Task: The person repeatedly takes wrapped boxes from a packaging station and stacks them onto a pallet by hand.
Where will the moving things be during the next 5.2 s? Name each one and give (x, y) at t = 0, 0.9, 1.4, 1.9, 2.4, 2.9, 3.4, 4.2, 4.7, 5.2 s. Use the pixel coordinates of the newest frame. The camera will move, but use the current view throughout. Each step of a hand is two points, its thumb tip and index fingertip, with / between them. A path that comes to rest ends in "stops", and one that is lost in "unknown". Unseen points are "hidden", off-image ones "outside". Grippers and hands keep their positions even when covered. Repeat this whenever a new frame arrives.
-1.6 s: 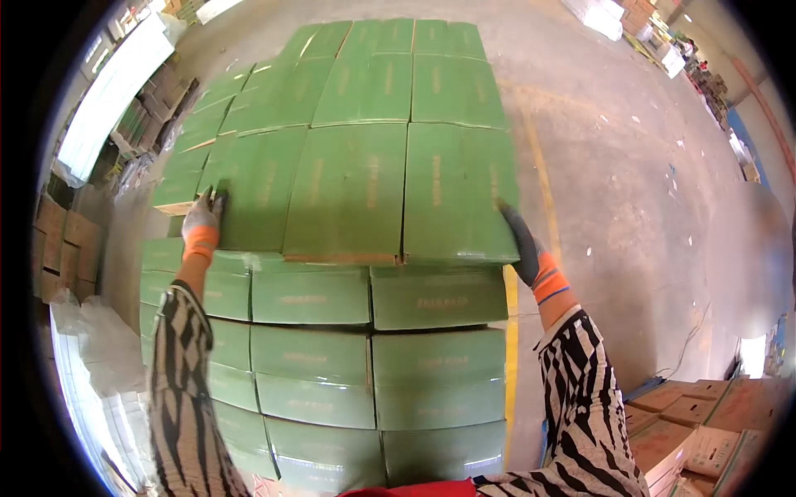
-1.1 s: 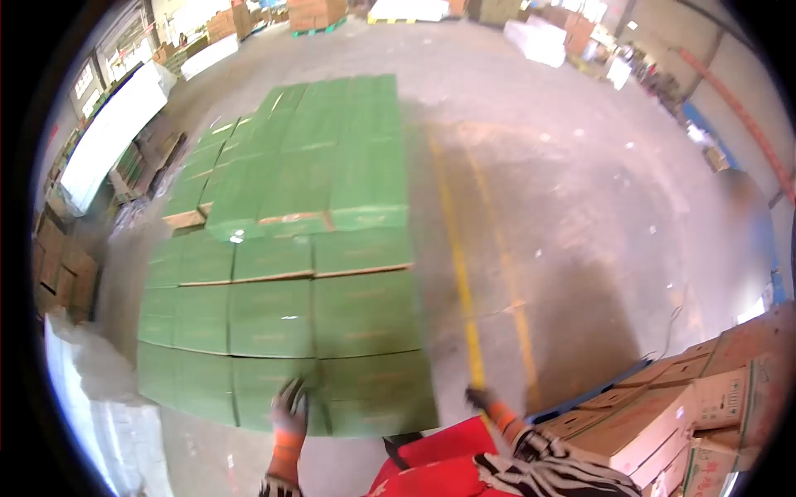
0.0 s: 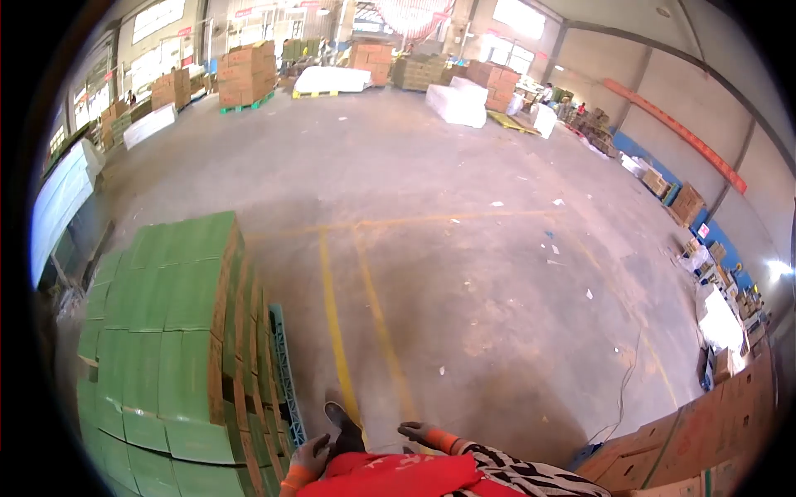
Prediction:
left hand: (333, 447)/(329, 435) (176, 212)/(171, 211) (164, 209)/(149, 202) (157, 223)/(142, 218) (209, 192)/(195, 185) (449, 334)/(453, 353) (549, 494)/(544, 489) unknown
right hand: (403, 429)/(400, 426) (261, 221)/(259, 228) (254, 217)/(251, 228) (259, 228)/(259, 240) (281, 186)/(283, 190) (324, 275)/(325, 291) outside unknown

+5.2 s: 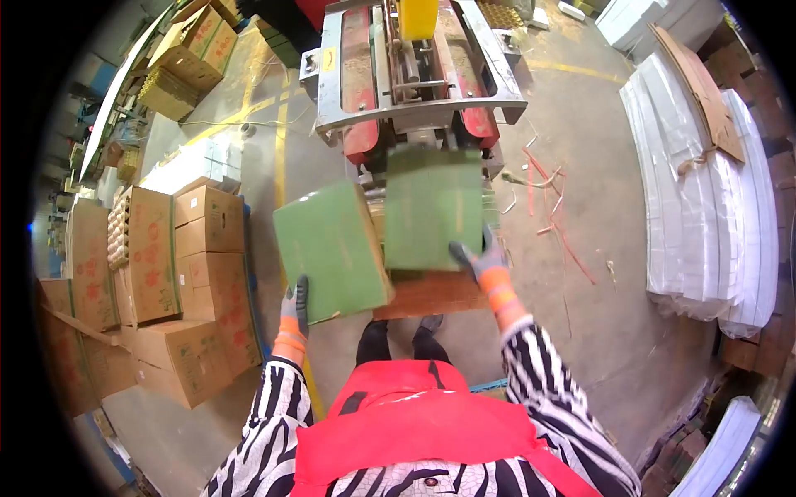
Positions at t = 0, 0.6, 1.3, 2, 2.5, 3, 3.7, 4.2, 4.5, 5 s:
green cardboard box: (331, 252) (372, 274) (340, 228) (326, 258) (502, 434) outside outside hidden hidden hidden
green cardboard box: (433, 209) (467, 283) (523, 216) (502, 258) outside outside outside hidden hidden hidden
green cardboard box: hidden (420, 135) (420, 135) (414, 261) (455, 457) outside outside hidden hidden hidden
green cardboard box: hidden hidden hidden hidden hidden hidden hidden (441, 206) (428, 188) (411, 309)
left hand: (301, 282)/(308, 278) (346, 291)/(343, 284) (316, 254)/(320, 255) (302, 279)/(304, 275) (478, 344)/(487, 327) outside outside (368, 243)/(349, 222) (394, 195)/(375, 187) (387, 324)/(378, 313)
right hand: (456, 248)/(482, 224) (483, 314)/(499, 296) (547, 247)/(551, 237) (533, 286)/(543, 273) outside outside outside (511, 361)/(522, 347) (471, 210)/(501, 200) (449, 343)/(458, 334)

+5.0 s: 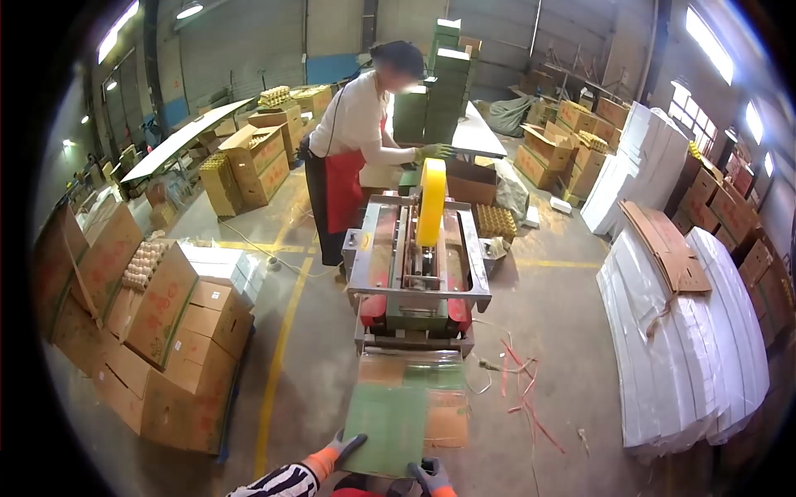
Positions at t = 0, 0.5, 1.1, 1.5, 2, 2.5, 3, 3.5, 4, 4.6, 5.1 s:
green cardboard box: (386, 429) (335, 417) (318, 405) (357, 397) (359, 399) (352, 357) (327, 415) (357, 383) outside hidden hidden
green cardboard box: hidden (419, 337) (419, 349) (426, 423) (428, 427) (487, 361) (479, 425) (485, 446) outside hidden hidden
green cardboard box: hidden hidden hidden hidden hidden (418, 335) (418, 335) (417, 422) outside outside hidden
left hand: (364, 433)/(357, 431) (307, 432)/(314, 436) (291, 416)/(301, 415) (343, 390)/(343, 386) (330, 399)/(331, 398) (326, 359)/(326, 365) (298, 415)/(303, 420) (327, 379)/(327, 379) outside outside (415, 474)/(426, 456)
right hand: (411, 462)/(420, 460) (459, 396)/(475, 389) (426, 378)/(447, 366) (437, 449)/(456, 441) (444, 448)/(459, 446) (510, 372)/(511, 374) (504, 432)/(510, 430) (504, 467)/(509, 465) outside unknown

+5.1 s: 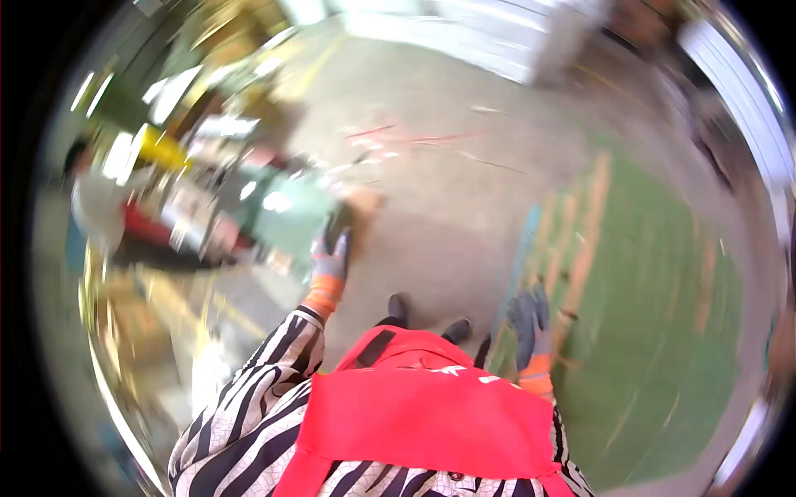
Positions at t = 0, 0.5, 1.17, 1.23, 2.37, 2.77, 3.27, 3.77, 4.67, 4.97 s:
green cardboard box: (296, 217) (300, 209) (567, 33) (588, 28) (758, 254) (753, 296) (748, 260) hidden hidden hidden
green cardboard box: hidden (268, 196) (436, 81) (473, 64) (749, 231) (750, 273) (745, 240) hidden hidden hidden
green cardboard box: hidden hidden hidden hidden hidden hidden hidden (390, 208) (393, 242) (373, 225)
green cardboard box: hidden hidden hidden hidden hidden hidden hidden hidden (304, 189) (342, 182)
left hand: (348, 239)/(333, 222) (282, 232)/(279, 224) (428, 134)/(428, 118) (454, 111)/(457, 96) (740, 221)/(735, 222) (750, 263)/(743, 259) (730, 219)/(735, 225) (637, 141)/(638, 157) (436, 248)/(438, 267) (405, 233)/(406, 260)
right hand: (529, 312)/(536, 293) (382, 228)/(386, 228) (599, 104)/(582, 99) (611, 95)/(597, 93) (751, 269)/(745, 280) (750, 315)/(741, 313) (733, 246)/(736, 260) (425, 226)/(391, 226) (344, 160)/(321, 173) (340, 149)/(325, 158)

